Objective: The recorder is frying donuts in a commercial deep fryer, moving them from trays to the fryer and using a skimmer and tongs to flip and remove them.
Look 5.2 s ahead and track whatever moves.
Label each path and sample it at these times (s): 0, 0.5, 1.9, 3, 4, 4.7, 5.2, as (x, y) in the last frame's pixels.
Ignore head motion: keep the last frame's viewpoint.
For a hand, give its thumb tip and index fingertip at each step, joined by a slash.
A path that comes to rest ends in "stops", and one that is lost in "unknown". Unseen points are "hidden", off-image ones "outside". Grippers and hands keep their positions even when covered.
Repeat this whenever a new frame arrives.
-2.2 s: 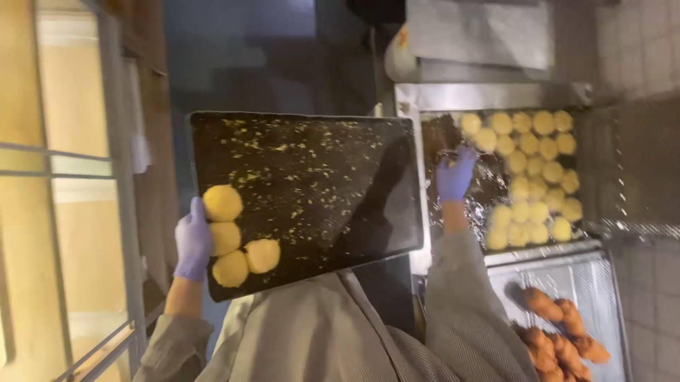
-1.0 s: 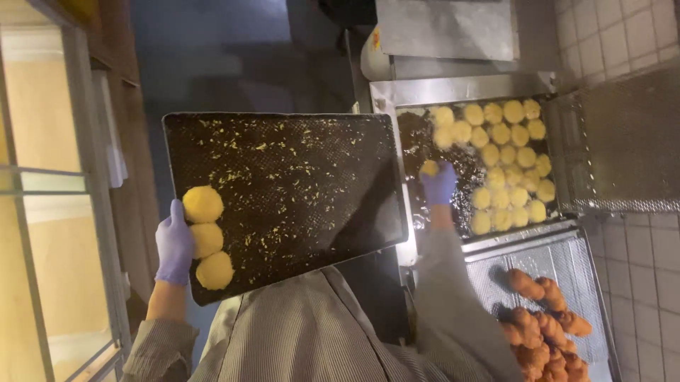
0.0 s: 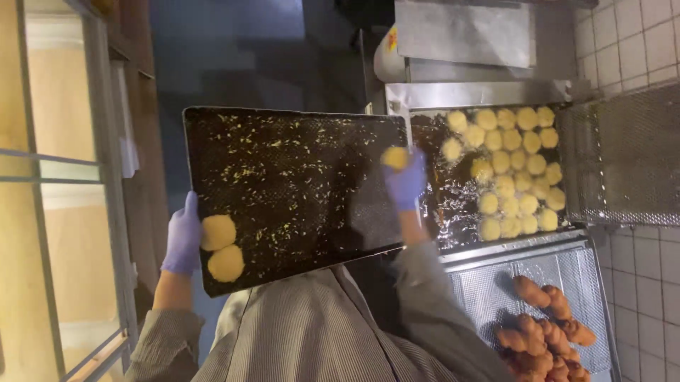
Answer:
black perforated baking tray: (300, 195) (312, 191) (309, 187) (291, 175) outside outside outside
round dough piece: (395, 158) (444, 171) hidden hidden hidden hidden hidden
round dough piece: (225, 263) (225, 263) (233, 265) (432, 124) hidden hidden hidden
left hand: (190, 195)/(202, 219) (198, 196)/(214, 213) (196, 194)/(207, 210) (199, 200)/(211, 176) outside outside outside
right hand: (386, 159)/(410, 148) (333, 164)/(340, 149) (239, 285)/(235, 247) (429, 192)/(452, 203) outside outside outside

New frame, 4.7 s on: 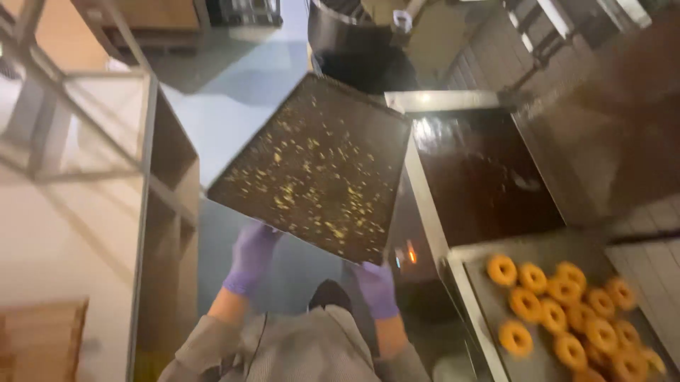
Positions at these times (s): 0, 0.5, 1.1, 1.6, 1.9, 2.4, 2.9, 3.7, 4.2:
black perforated baking tray: (319, 170) (355, 82) (353, 43) (352, 23) outside outside outside (232, 23) outside
metal tongs: hidden hidden hidden hidden hidden hidden outside (231, 10) hidden
left hand: (270, 233)/(275, 226) (293, 91)/(298, 97) (307, 69)/(311, 76) (306, 38)/(309, 46) outside outside outside (199, 29)/(197, 38) (167, 24)/(170, 33)
right hand: (368, 267)/(365, 256) (399, 93)/(393, 92) (393, 40)/(387, 44) (385, 39)/(383, 41) outside/(373, 8) outside/(314, 2) outside (245, 35)/(239, 44) outside

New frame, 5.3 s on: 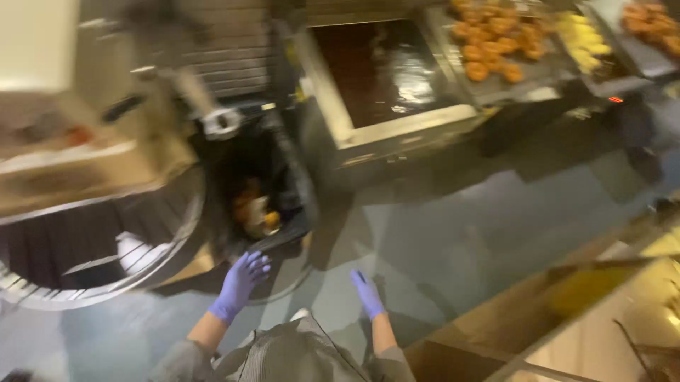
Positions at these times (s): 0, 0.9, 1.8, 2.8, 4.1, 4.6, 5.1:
metal tongs: hidden hidden hidden hidden (577, 74) (553, 69) (543, 59)
left hand: (245, 254)/(261, 252) (506, 165)/(511, 174) (530, 97)/(532, 102) (607, 101)/(598, 107) (604, 66)/(596, 66) (602, 62)/(594, 62) (604, 59)/(597, 59)
right hand: (354, 271)/(355, 270) (558, 204)/(550, 206) (626, 120)/(616, 120) (610, 82)/(605, 81) (593, 71)/(585, 73) (561, 71)/(560, 69) (552, 64)/(551, 60)

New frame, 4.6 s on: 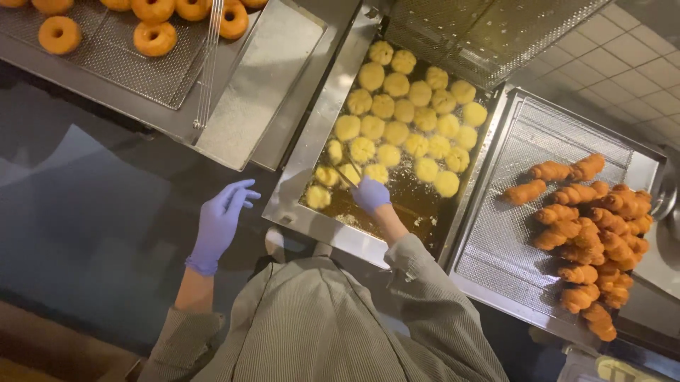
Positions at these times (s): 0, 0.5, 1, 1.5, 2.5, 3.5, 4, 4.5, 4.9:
metal tongs: (347, 173) (355, 146) (375, 144) (391, 155) (400, 191) (443, 212) (456, 216) (445, 153) (478, 161)
left hand: (243, 191)/(252, 181) (238, 187)/(248, 178) (233, 188)/(243, 179) (224, 191)/(234, 182) (250, 193)/(261, 186) (258, 198)/(268, 190) (265, 199)/(275, 191) stops
right hand: (352, 186)/(366, 185) (361, 165)/(371, 161) (376, 165)/(393, 166) (387, 175)/(395, 179) (396, 210)/(412, 212) (437, 233)/(451, 236) (451, 235)/(451, 240) (438, 174)/(445, 177) (469, 181)/(475, 183)

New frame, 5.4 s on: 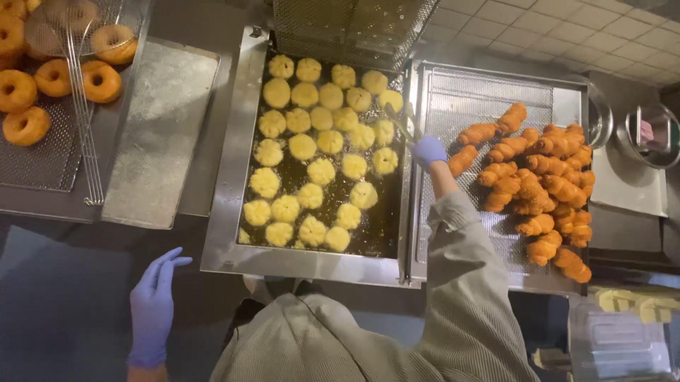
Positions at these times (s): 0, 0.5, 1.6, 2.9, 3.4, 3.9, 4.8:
metal tongs: (404, 123) (408, 105) (344, 107) (319, 104) (354, 144) (322, 189) (298, 161)
left hand: (167, 264)/(177, 252) (164, 262)/(174, 250) (156, 263)/(164, 250) (124, 285)/(136, 271) (149, 264)/(161, 250) (149, 267)/(161, 254) (65, 306)/(80, 300)
right hand: (407, 142)/(419, 148) (408, 123)/(418, 135) (356, 127)/(364, 132) (331, 124)/(342, 126) (364, 167)/(378, 173) (339, 200)/(341, 191) (304, 200)/(318, 187)

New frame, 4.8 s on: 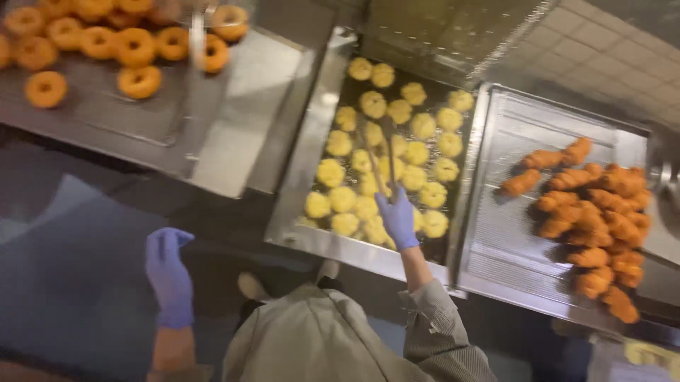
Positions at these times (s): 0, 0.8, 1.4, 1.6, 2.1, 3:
metal tongs: (378, 157) (143, 151) (267, 199) (360, 209) (390, 262) (250, 169)
left hand: (170, 236)/(180, 235) (141, 188)/(151, 181) (245, 236)/(251, 226) (299, 270)/(306, 263) (269, 256)/(278, 244) (232, 207)/(237, 196)
right hand: (377, 194)/(390, 185) (171, 245)/(185, 224) (245, 223)/(275, 202) (343, 256)/(341, 235) (393, 283)/(398, 285) (234, 183)/(261, 176)

